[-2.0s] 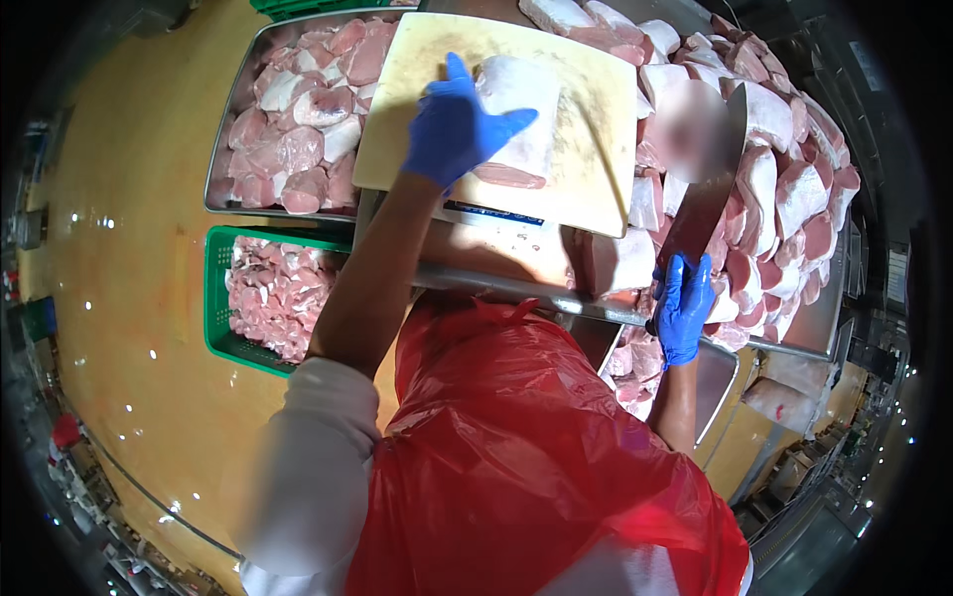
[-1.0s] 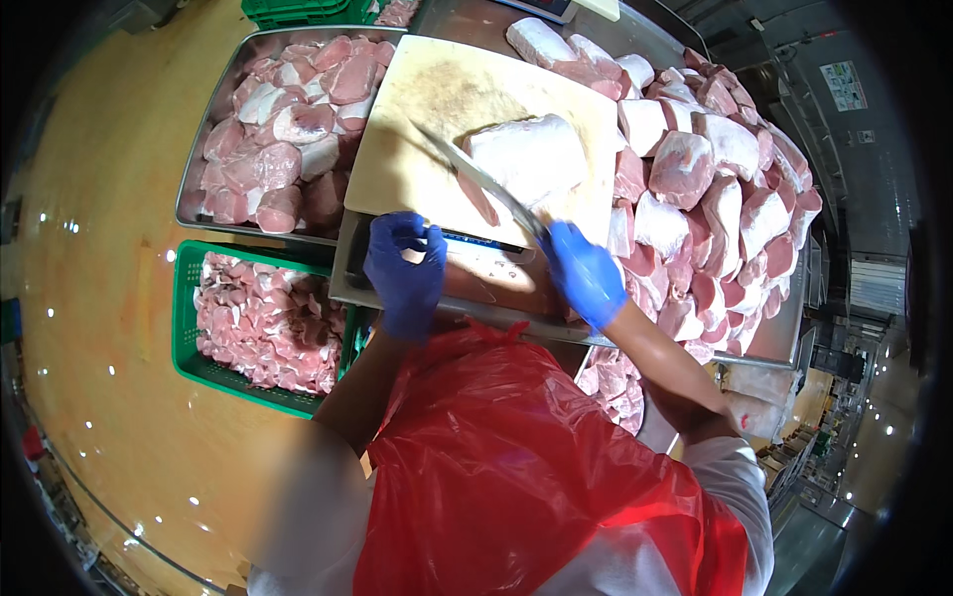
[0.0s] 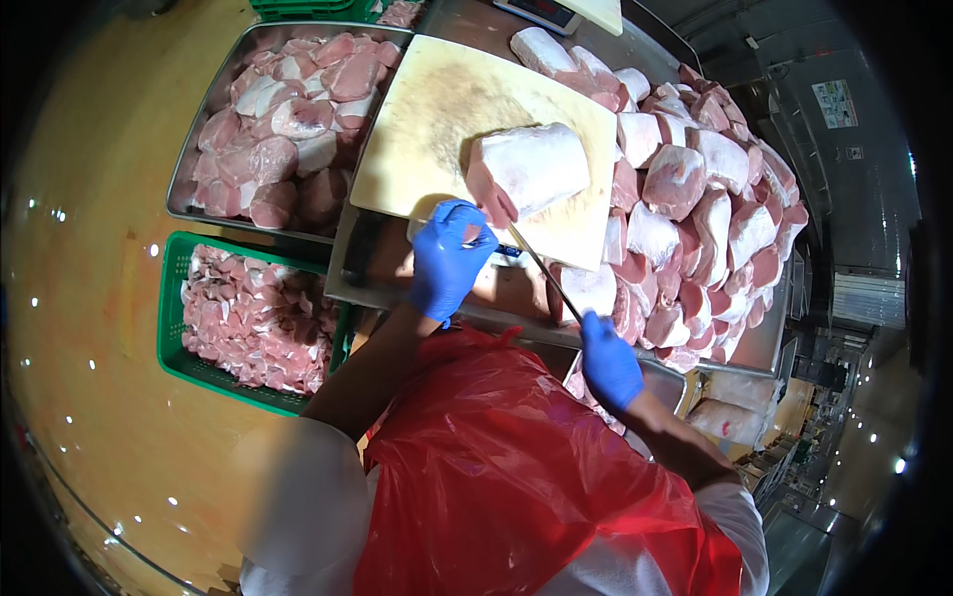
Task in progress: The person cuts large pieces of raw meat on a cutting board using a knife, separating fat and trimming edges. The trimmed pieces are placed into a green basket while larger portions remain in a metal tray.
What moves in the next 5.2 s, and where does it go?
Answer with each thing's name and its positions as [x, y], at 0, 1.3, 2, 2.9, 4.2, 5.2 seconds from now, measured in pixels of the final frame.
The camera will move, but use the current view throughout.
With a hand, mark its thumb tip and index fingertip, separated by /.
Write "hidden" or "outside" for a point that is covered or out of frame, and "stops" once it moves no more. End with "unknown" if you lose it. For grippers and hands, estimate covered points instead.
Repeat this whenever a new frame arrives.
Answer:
large butcher knife: [548, 276] [639, 251] [576, 281] [549, 268] [603, 231] [587, 224]
fat-capped pork loin piece: [530, 170] [530, 170] [514, 173] [504, 172] [515, 172] [515, 167]
left hand: [481, 226]/[479, 217] [360, 183]/[347, 138] [462, 235]/[481, 212] [451, 244]/[444, 235] [508, 203]/[521, 129] [516, 241]/[507, 223]
right hand: [589, 340]/[586, 318] [617, 299]/[640, 279] [579, 335]/[586, 331] [602, 330]/[596, 309] [598, 289]/[602, 286] [615, 265]/[624, 264]

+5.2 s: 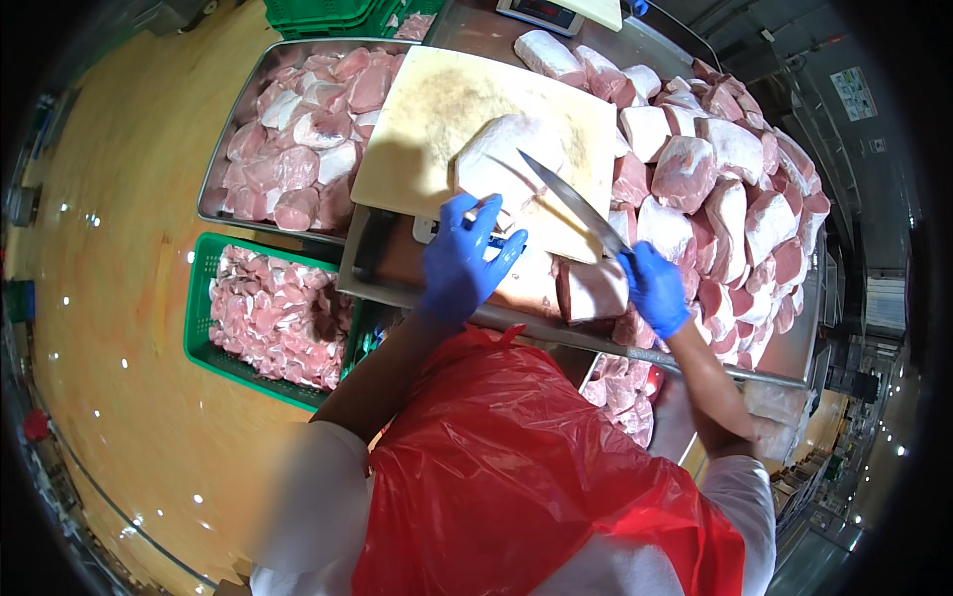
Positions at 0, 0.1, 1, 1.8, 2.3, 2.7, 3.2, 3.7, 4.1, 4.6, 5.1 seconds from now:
large butcher knife: [588, 218] [543, 196] [485, 173] [538, 176] [536, 232] [663, 242] [669, 149] [704, 275] [694, 321] [652, 371] [676, 334]
fat-capped pork loin piece: [508, 162] [508, 162] [508, 162] [508, 162] [508, 162] [508, 162] [513, 163] [306, 75] [292, 80] [279, 85] [279, 85]
fat-capped pork loin piece: [594, 289] [594, 289] [594, 289] [594, 289] [594, 289] [594, 289] [594, 289] [594, 289] [611, 282] [594, 284] [630, 241]
broad thin pork slice: hidden hidden [482, 227] [482, 208] [478, 220] [294, 311] hidden hidden hidden hidden hidden
left hand: [510, 234]/[500, 216] [512, 226]/[503, 217] [477, 252]/[464, 240] [480, 207]/[469, 193] [463, 218]/[454, 220] [276, 321]/[259, 301] [550, 153]/[524, 72] [361, 72]/[359, 30] [632, 318]/[654, 288] [595, 312]/[609, 255] [625, 272]/[635, 193]
right hand: [619, 259]/[629, 257] [576, 243]/[584, 235] [524, 236]/[531, 229] [568, 253]/[576, 247] [586, 272]/[580, 255] [657, 300]/[665, 283] [641, 201]/[648, 192] [687, 309]/[695, 304] [667, 353]/[671, 351] [627, 392]/[627, 390] [655, 362]/[655, 360]

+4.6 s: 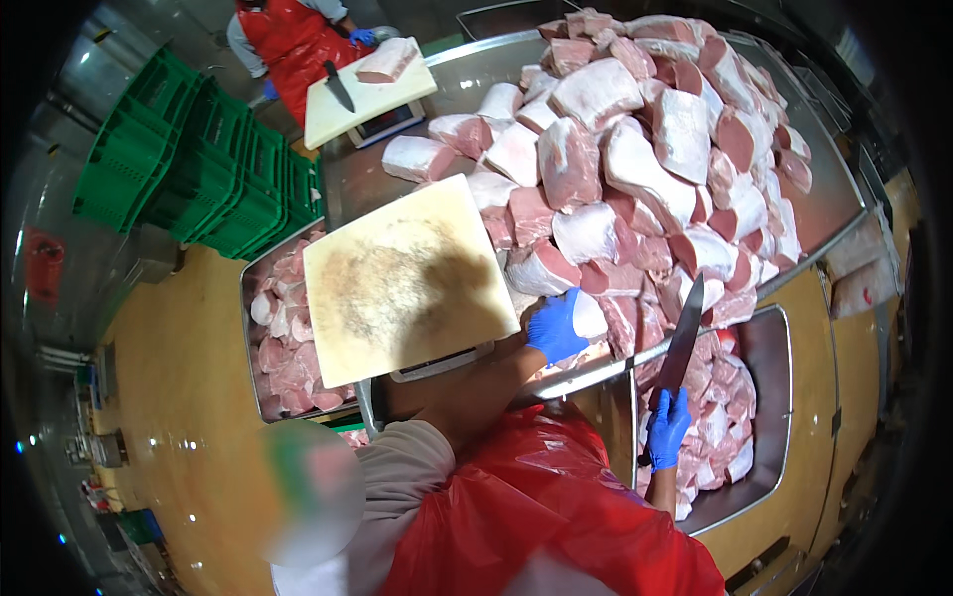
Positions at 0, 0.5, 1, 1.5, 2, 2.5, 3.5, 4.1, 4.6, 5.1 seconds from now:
large butcher knife: [679, 355] [676, 308] [565, 284] [384, 312] [451, 333] [529, 237] [438, 311] [390, 314] [555, 271] [545, 247]
fat-capped pork loin piece: [575, 317] [521, 297] [395, 293] stops
small pork sliver: hidden hidden hidden [386, 331] [354, 366] hidden hidden hidden hidden hidden
thin pork trimming: hidden hidden hidden hidden hidden hidden hidden [415, 328] [400, 356] hidden
left hand: [587, 342]/[569, 284] [536, 325]/[507, 245] [355, 352]/[344, 333] [389, 339]/[385, 339] [344, 380]/[339, 377] [371, 309]/[348, 285] [390, 378]/[380, 371] [423, 345]/[420, 340] [400, 378]/[393, 375] [355, 347]/[329, 327]
right hand: [664, 392]/[666, 387] [670, 350]/[672, 345] [573, 344]/[575, 338] [440, 342]/[429, 330] [516, 375]/[506, 361] [557, 306]/[562, 284] [482, 315]/[483, 301] [441, 325]/[444, 312] [602, 282]/[603, 273] [565, 301]/[569, 286]

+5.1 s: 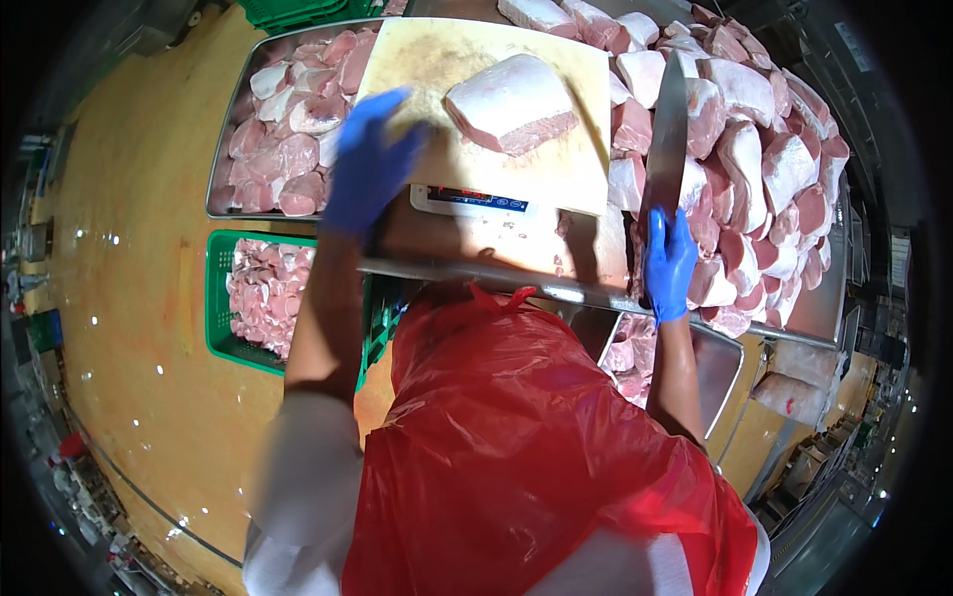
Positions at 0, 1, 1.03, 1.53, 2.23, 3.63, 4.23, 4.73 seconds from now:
large butcher knife: [664, 164] [468, 95] [463, 92] [596, 240] [618, 227] [580, 254] [478, 107] [539, 195]
thin pork trimming: hidden [468, 156] [467, 156] [462, 160] [365, 212] hidden hidden hidden
left hand: [417, 137]/[402, 99] [448, 147]/[446, 139] [449, 148]/[446, 142] [420, 159]/[413, 151] [351, 231]/[344, 228] [430, 190]/[426, 173] [489, 179]/[484, 176] [451, 180]/[443, 177]
right hand: [654, 219]/[660, 209] [498, 175]/[504, 163] [491, 167]/[496, 155] [643, 287]/[640, 270] [675, 264]/[666, 246] [607, 296]/[609, 283] [508, 184]/[513, 161] [563, 280]/[572, 258]

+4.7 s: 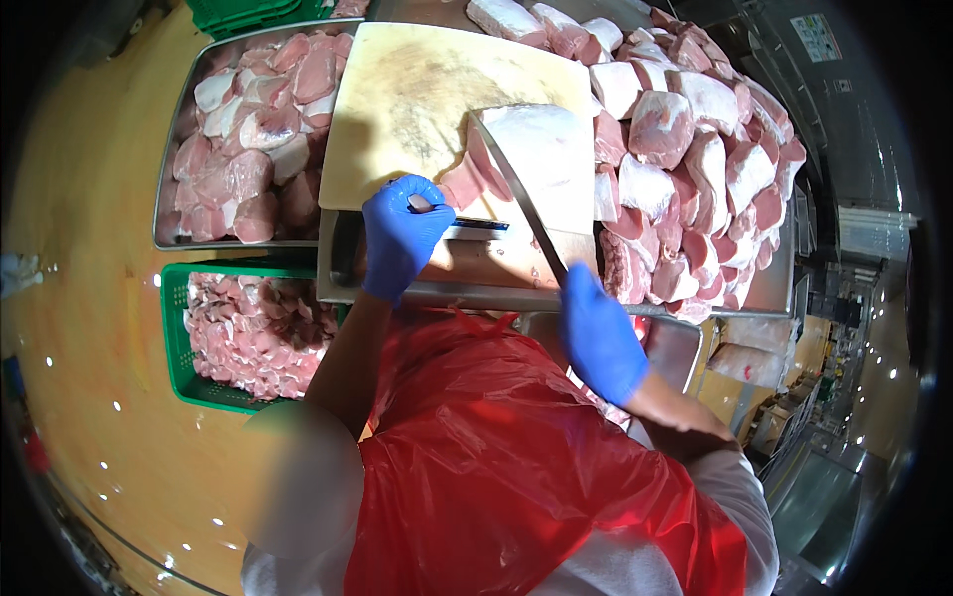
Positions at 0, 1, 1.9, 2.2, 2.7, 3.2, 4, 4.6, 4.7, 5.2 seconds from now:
large butcher knife: [533, 221] [690, 164] [655, 185] [660, 223] [677, 343] [666, 358] [655, 231] [461, 96] [460, 119] [563, 194]
fat-capped pork loin piece: [524, 155] [524, 155] [464, 124] [367, 34] hidden hidden [216, 81] stops
pink pork piece with patchy fat: [660, 128] [660, 128] [660, 128] [660, 128] [660, 128] [640, 109] [523, 134] [513, 130] stops
left hand: [442, 208]/[435, 206] [450, 94]/[438, 27] [475, 143]/[484, 87] [411, 34]/[427, 4] [621, 247]/[635, 217] [655, 118]/[627, 87] [485, 162]/[475, 108] [450, 172]/[445, 171] [440, 178]/[438, 175] [464, 170]/[459, 155]
right hand: [562, 302]/[569, 281] [665, 207]/[676, 193] [640, 236]/[647, 222] [641, 267]/[648, 255] [654, 362]/[657, 359] [643, 379]/[645, 377] [640, 276]/[645, 270] [491, 177]/[494, 160] [499, 198]/[500, 180] [602, 280]/[606, 257]

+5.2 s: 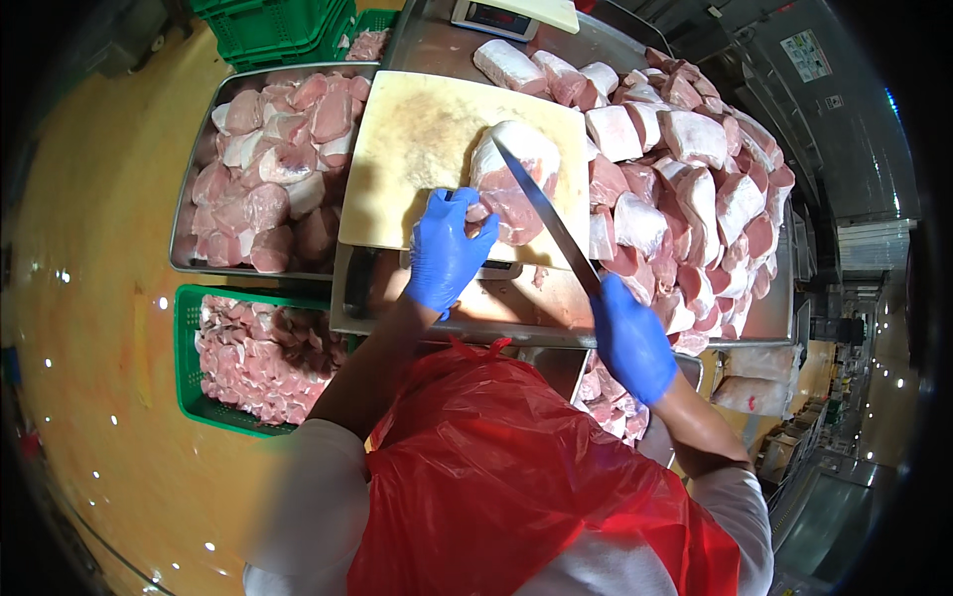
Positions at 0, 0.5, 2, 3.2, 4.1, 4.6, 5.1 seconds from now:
large butcher knife: [561, 235] [541, 272] [557, 241] [627, 258] [627, 234] [486, 197] [601, 247]
pink pork piece with patchy fat: [514, 180] [514, 180] [514, 180] [514, 180] [495, 179] stops
thin pork trimming: [478, 213] [429, 227] hidden hidden hidden hidden hidden
thin pork slice: hidden hidden [505, 225] [408, 261] hidden hidden hidden
small pork fat scrap: hidden hidden hidden hidden hidden [483, 239] [456, 276]
left hand: [473, 214]/[469, 199] [400, 241]/[395, 236] [456, 281]/[460, 263] [398, 283]/[386, 275] [492, 225]/[506, 215] [486, 243]/[485, 234] [472, 259]/[465, 246]
right hand: [598, 314]/[600, 292] [595, 322]/[590, 306] [600, 273]/[600, 260] [666, 280]/[668, 270] [623, 279]/[629, 268] [522, 242]/[531, 233] [642, 263]/[643, 254]

